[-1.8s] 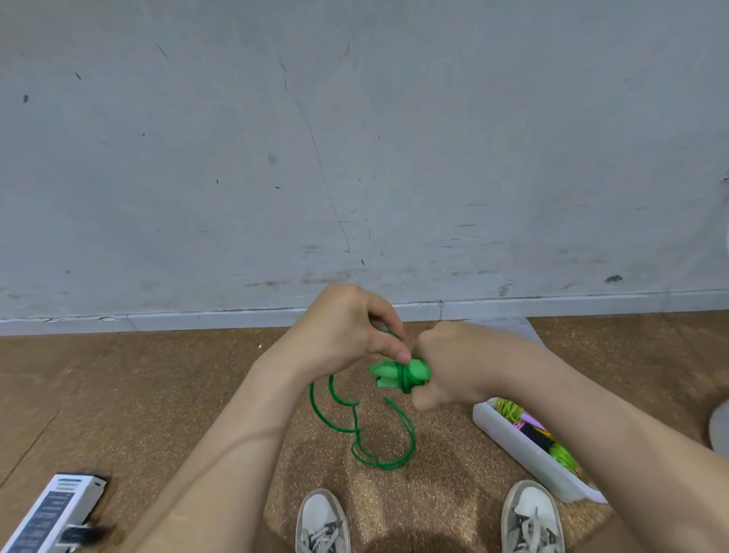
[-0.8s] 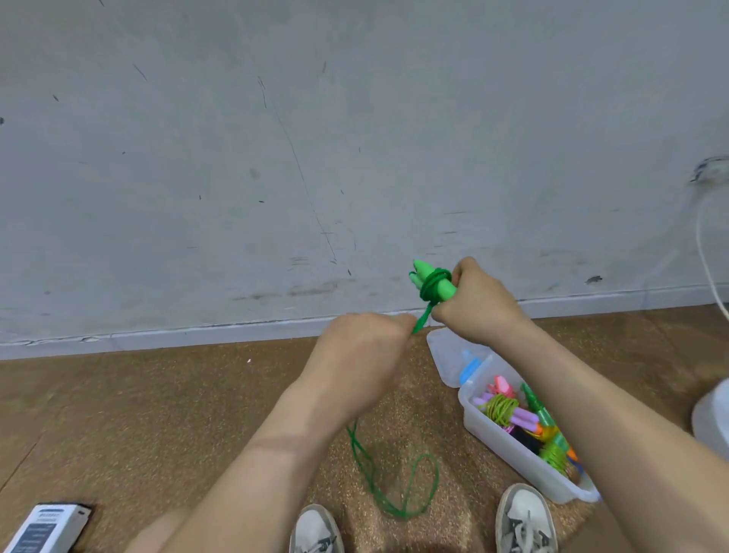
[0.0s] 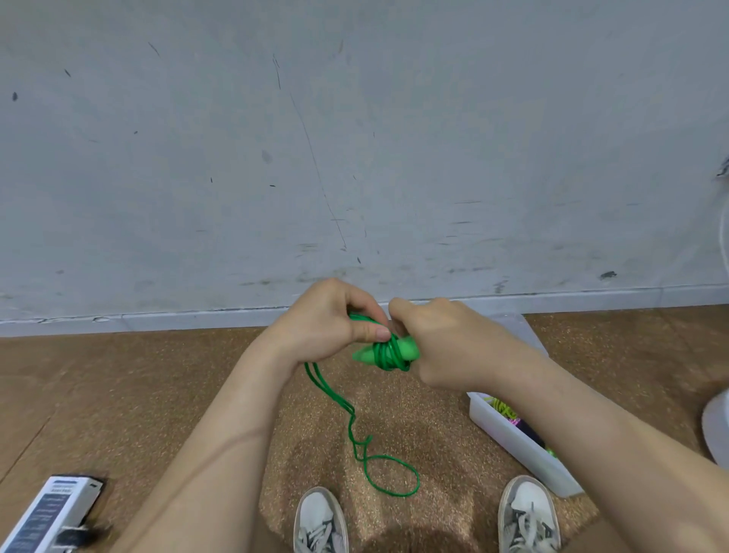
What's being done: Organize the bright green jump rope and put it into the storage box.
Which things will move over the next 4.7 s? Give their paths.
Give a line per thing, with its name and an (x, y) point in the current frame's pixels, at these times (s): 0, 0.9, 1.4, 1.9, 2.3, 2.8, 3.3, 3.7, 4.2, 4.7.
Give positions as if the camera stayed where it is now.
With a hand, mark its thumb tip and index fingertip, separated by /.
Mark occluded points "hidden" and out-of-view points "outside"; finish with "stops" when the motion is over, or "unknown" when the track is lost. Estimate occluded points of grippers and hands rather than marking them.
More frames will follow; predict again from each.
bright green jump rope: (391, 353) (416, 272) (404, 301) (391, 349) (397, 335) (425, 257) (428, 282) (411, 341) (407, 325) (435, 274)
left hand: (388, 336)/(391, 330) (406, 313)/(404, 311) (416, 315)/(414, 303) (396, 326)/(399, 319) (418, 295)/(409, 309) (400, 286)/(410, 297) (424, 316)/(428, 302) (408, 304)/(400, 297) (410, 276)/(406, 303) (438, 313)/(431, 326)
right hand: (415, 347)/(404, 327) (428, 293)/(433, 269) (414, 318)/(425, 290) (421, 343)/(409, 325) (413, 377)/(398, 334) (444, 225)/(423, 262) (452, 242)/(465, 262) (402, 274)/(434, 296) (413, 253)/(422, 288) (485, 238)/(475, 268)

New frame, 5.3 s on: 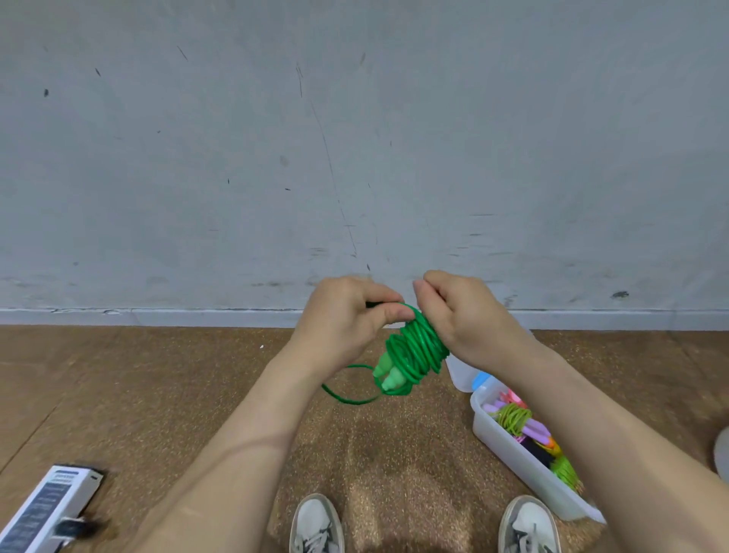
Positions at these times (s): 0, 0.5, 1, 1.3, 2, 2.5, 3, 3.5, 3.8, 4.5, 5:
bright green jump rope: (415, 349) (453, 289) (443, 306) (430, 339) (441, 301) (434, 285) (425, 287) (425, 298) (447, 298) (425, 311) (402, 356)
left hand: (413, 307)/(410, 308) (414, 310)/(425, 330) (444, 333)/(435, 329) (416, 309)/(410, 308) (407, 290)/(427, 277) (431, 289)/(433, 306) (401, 297)/(412, 292) (402, 308)/(409, 304) (413, 324)/(432, 298) (423, 319)/(416, 324) (415, 303)/(391, 316)
right hand: (412, 280)/(439, 310) (472, 254)/(486, 274) (481, 256)/(485, 288) (434, 280)/(459, 301) (456, 254)/(458, 284) (467, 248)/(459, 279) (401, 304)/(400, 287) (400, 319)/(418, 302) (424, 313)/(436, 309) (404, 336)/(422, 320) (376, 376)/(395, 371)

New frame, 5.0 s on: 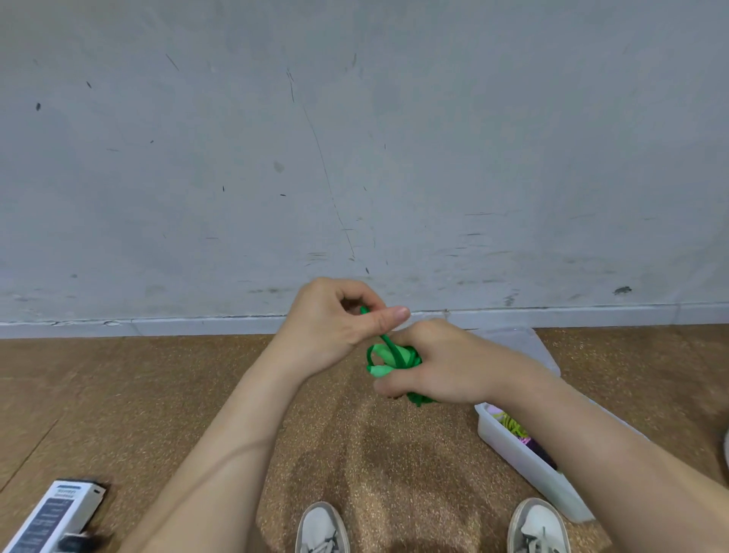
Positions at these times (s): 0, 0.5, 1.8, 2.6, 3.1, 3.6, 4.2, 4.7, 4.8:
bright green jump rope: (400, 364) (409, 359) (437, 388) (466, 350) (478, 363) (472, 366) (481, 340) (508, 309) (510, 295)
left hand: (411, 309)/(387, 322) (371, 267)/(389, 297) (388, 336)/(381, 337) (417, 316)/(418, 305) (421, 330)/(434, 315) (415, 342)/(431, 325) (439, 307)/(433, 291) (440, 280)/(440, 236) (449, 274)/(432, 242)
right hand: (375, 385)/(394, 378) (379, 337)/(393, 307) (401, 365)/(403, 377) (433, 334)/(411, 341) (447, 351)/(403, 332) (434, 365)/(411, 339) (449, 345)/(409, 293) (485, 283)/(402, 239) (497, 265)/(410, 224)

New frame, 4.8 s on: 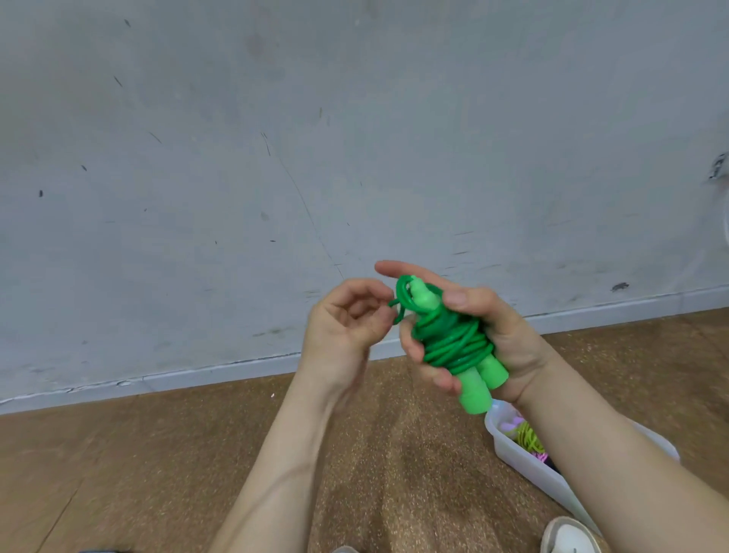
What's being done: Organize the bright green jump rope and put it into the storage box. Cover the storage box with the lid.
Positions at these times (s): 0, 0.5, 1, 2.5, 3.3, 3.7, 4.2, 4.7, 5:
bright green jump rope: (451, 340) (449, 337) (442, 338) (589, 431) (544, 483) (552, 487) stops
clear lid with blue handle: (521, 361) (521, 361) (521, 361) (521, 361) (521, 361) (521, 361) (521, 361) (474, 348) (488, 339)
left hand: (411, 316)/(392, 288) (411, 342)/(426, 346) (452, 351)/(446, 343) (545, 437)/(554, 421) (538, 484)/(528, 476) (467, 389)/(479, 387) (477, 416)/(485, 415) (436, 356)/(436, 354) (425, 340)/(427, 339)
right hand: (439, 312)/(370, 273) (414, 294)/(426, 316) (438, 284)/(431, 316) (601, 446)/(596, 421) (565, 486)/(550, 463) (544, 393)/(543, 399) (500, 387)/(511, 400) (487, 384)/(495, 355) (538, 354)/(547, 329)

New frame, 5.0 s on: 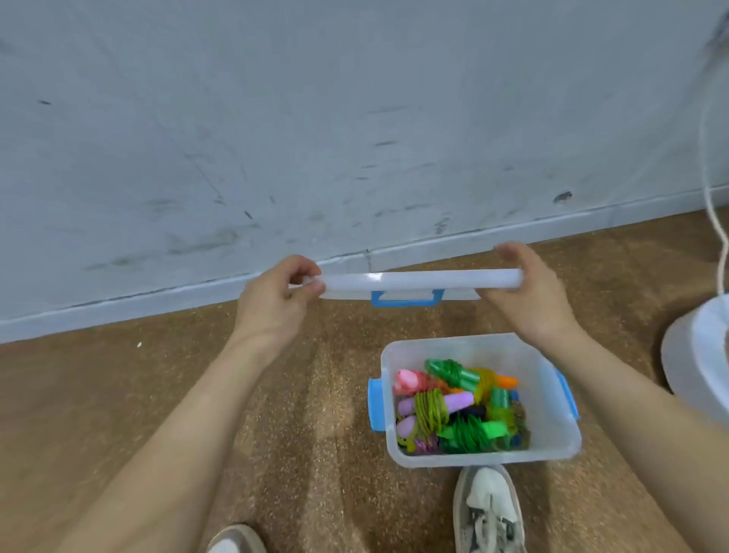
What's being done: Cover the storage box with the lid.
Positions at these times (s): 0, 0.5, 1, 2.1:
clear lid with blue handle: (412, 284) (480, 374) (478, 409) (391, 420)
clear storage box with blue latches: (477, 400) (477, 400) (477, 400) (393, 427)
left hand: (320, 278)/(321, 278) (361, 331)/(365, 324) (398, 386)/(397, 363) (314, 424)/(301, 421)
right hand: (479, 290)/(493, 253) (577, 301)/(564, 305) (560, 384)/(557, 382) (458, 393)/(459, 371)

